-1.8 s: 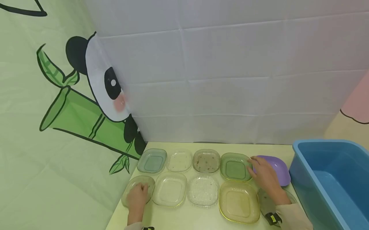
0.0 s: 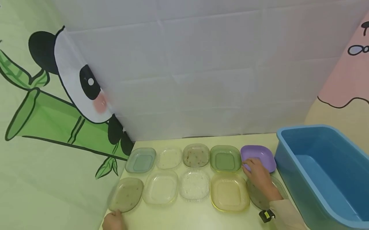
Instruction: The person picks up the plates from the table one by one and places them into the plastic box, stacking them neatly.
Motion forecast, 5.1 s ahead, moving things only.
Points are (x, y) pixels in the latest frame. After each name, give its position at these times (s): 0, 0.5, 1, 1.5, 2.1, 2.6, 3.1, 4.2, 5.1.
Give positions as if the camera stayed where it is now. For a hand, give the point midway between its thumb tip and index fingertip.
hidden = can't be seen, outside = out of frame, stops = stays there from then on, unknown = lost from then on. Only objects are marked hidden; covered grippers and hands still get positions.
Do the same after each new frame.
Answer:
smoky gray transparent plate: (126, 195) (129, 185) (154, 176) (180, 174) (203, 165) (218, 164) (225, 159) (224, 173) (228, 167)
left hand: (114, 215) (115, 204) (136, 188) (161, 182) (183, 173) (196, 169) (203, 165) (201, 174) (192, 176)
right hand: (237, 165) (237, 167) (237, 168) (237, 168) (238, 159) (243, 160) (240, 157) (236, 174) (240, 168)

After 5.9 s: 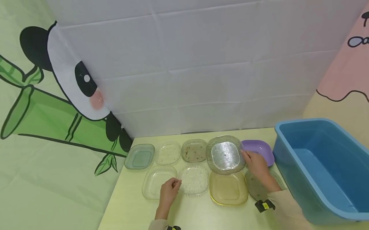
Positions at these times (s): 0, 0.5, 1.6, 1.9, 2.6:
smoky gray transparent plate: (225, 155) (225, 144) (228, 113) (234, 111) (268, 119)
left hand: (176, 182) (173, 182) (167, 184) (165, 185) (164, 187)
right hand: (239, 156) (239, 144) (244, 113) (251, 111) (284, 114)

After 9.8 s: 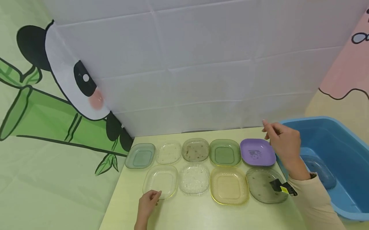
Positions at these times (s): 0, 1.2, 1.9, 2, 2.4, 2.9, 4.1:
left hand: (156, 193) (150, 192) (145, 188) (142, 186) (136, 184) (135, 187) (138, 190)
right hand: (258, 127) (248, 165) (258, 171) (259, 172) (260, 173) (258, 175) (258, 178)

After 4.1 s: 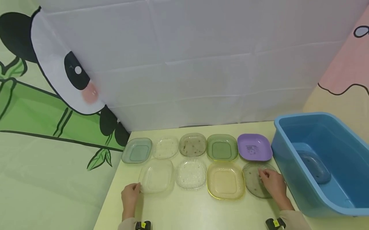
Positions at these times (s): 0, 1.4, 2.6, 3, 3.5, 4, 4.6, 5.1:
clear gold-rimmed square plate: (156, 176) (188, 172) (218, 170) (223, 173) (224, 172) (226, 165) (234, 143) (234, 119)
left hand: (135, 185) (166, 183) (193, 183) (197, 185) (200, 182) (195, 183) (192, 184) (184, 184)
right hand: (255, 173) (254, 172) (239, 172) (237, 181) (241, 179) (243, 174) (253, 153) (255, 129)

